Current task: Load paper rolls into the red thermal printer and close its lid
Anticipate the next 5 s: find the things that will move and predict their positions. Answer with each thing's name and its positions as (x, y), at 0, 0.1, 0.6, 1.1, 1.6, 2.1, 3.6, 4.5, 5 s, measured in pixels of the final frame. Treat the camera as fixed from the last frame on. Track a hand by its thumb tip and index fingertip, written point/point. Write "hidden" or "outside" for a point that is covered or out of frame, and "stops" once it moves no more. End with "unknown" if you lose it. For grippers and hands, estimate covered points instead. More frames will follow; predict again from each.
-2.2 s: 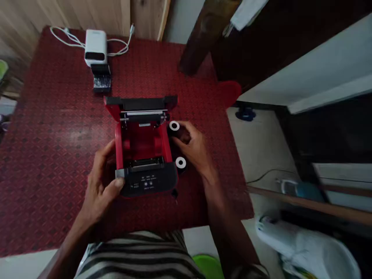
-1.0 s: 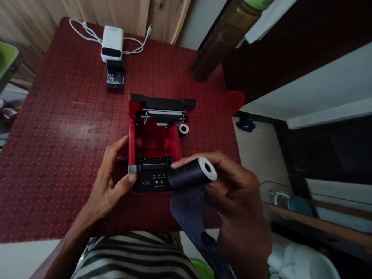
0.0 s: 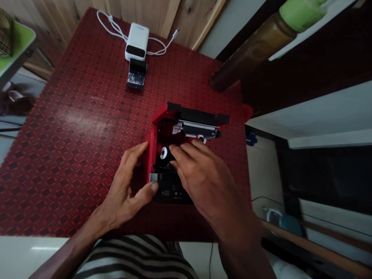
red and black thermal printer with hinged lid: (176, 155) (177, 155) (176, 155) (180, 157) (187, 163) (183, 163) (178, 163) (177, 162) (178, 157)
left hand: (157, 181)/(152, 142) (157, 181)/(152, 143) (157, 180)/(152, 142) (157, 140)/(147, 113) (171, 95)/(181, 118) (167, 164)/(155, 122) (156, 179)/(152, 143) (156, 176)/(152, 142) (158, 178)/(152, 143)
right hand: (178, 155)/(167, 154) (176, 153)/(166, 153) (176, 151)/(158, 149) (181, 166)/(168, 173) (191, 187)/(174, 184) (190, 189)/(176, 183) (202, 193)/(214, 176) (201, 194)/(217, 172) (202, 164)/(186, 155)

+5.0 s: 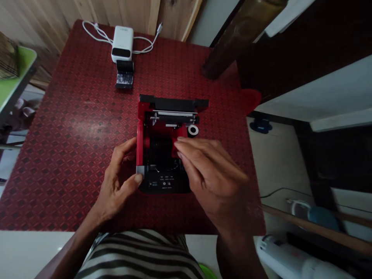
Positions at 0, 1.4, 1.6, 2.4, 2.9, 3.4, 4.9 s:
black paper roll with white end: (160, 147) (237, 154) (205, 160) (197, 160) stops
black paper roll with white end: (192, 131) (192, 131) (192, 131) (192, 131) (192, 131) (220, 152) (156, 145)
right hand: (184, 153)/(166, 146) (219, 162)/(229, 149) (197, 163)/(201, 156) (211, 156)/(207, 145) (186, 137)/(185, 128) (198, 160)/(211, 135) (165, 148)/(158, 149)

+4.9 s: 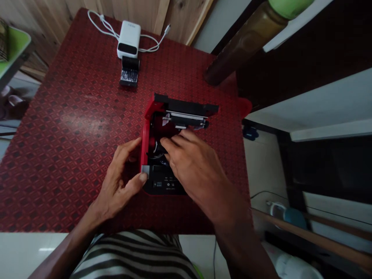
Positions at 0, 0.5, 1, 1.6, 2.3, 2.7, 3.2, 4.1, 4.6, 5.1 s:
red and black thermal printer with hinged lid: (170, 147) (170, 147) (170, 147) (174, 149) (173, 153) (171, 155) (170, 155) (170, 155) (170, 155) (171, 149)
left hand: (147, 171)/(144, 139) (147, 171)/(144, 139) (148, 171)/(143, 139) (162, 122)/(159, 101) (163, 144)/(149, 119) (158, 149)/(149, 127) (157, 149)/(149, 128) (149, 171)/(144, 138) stops
right hand: (168, 149)/(160, 150) (164, 144)/(152, 141) (169, 168)/(165, 166) (176, 181)/(167, 184) (181, 188)/(171, 183) (179, 177)/(172, 176) (180, 179)/(170, 176) (198, 181)/(197, 173) (198, 177)/(192, 170) (195, 176)/(188, 171)

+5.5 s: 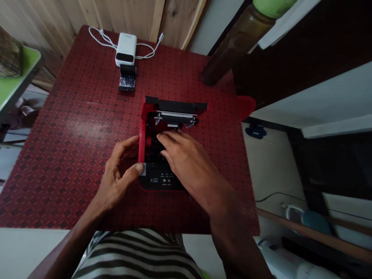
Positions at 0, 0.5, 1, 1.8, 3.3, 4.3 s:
black paper roll with white end: (195, 159) (195, 159) (195, 159) (195, 159) (215, 168) (203, 162)
black paper roll with white end: (158, 143) (156, 140) (211, 142) (192, 133) stops
right hand: (164, 146)/(153, 145) (162, 140)/(152, 139) (200, 147)/(203, 139) (188, 138)/(188, 130) (208, 165)/(214, 159) (196, 173)/(199, 151)

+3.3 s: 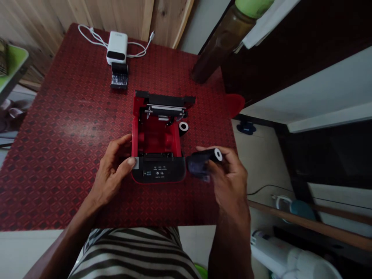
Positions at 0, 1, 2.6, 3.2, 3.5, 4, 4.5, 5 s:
black paper roll with white end: (206, 159) (193, 151) (208, 163) (151, 138) (153, 140) stops
left hand: (136, 155)/(136, 137) (136, 154)/(135, 136) (140, 155)/(136, 136) (140, 157)/(135, 134) (140, 157)/(135, 133) (139, 155)/(135, 133) (141, 103)/(143, 93) (148, 139)/(137, 118)
right hand: (200, 156)/(205, 151) (186, 161)/(190, 141) (191, 174)/(184, 155) (158, 141)/(146, 138) (154, 137)/(145, 137) (156, 147)/(148, 149) (165, 150)/(159, 157) (177, 166)/(163, 163)

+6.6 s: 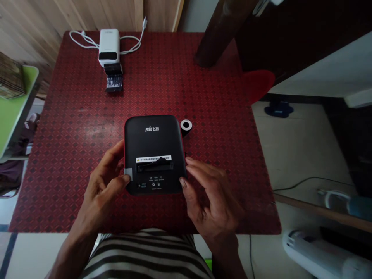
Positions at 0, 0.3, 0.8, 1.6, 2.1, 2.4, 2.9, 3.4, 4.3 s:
red and black thermal printer with hinged lid: (154, 155) (155, 155) (153, 149) (153, 147) stops
black paper roll with white end: (152, 145) (152, 145) (152, 145) (145, 141) (273, 160) (212, 170) (189, 168) stops
black paper roll with white end: (185, 126) (185, 126) (185, 126) (185, 126) (185, 126) (185, 126) (185, 126) (186, 127) (151, 160)
left hand: (130, 170)/(127, 142) (133, 170)/(130, 141) (135, 175)/(128, 140) (144, 185)/(124, 140) (141, 184)/(124, 140) (142, 184)/(127, 140) (142, 185)/(128, 140) (142, 186)/(127, 139) (145, 180)/(127, 138)
right hand: (185, 177)/(180, 169) (185, 174)/(180, 166) (168, 164)/(155, 155) (151, 140)/(142, 143) (245, 167)/(266, 150) (203, 173)/(207, 161) (197, 176)/(190, 157) (189, 137)/(183, 119) (153, 171)/(151, 155)

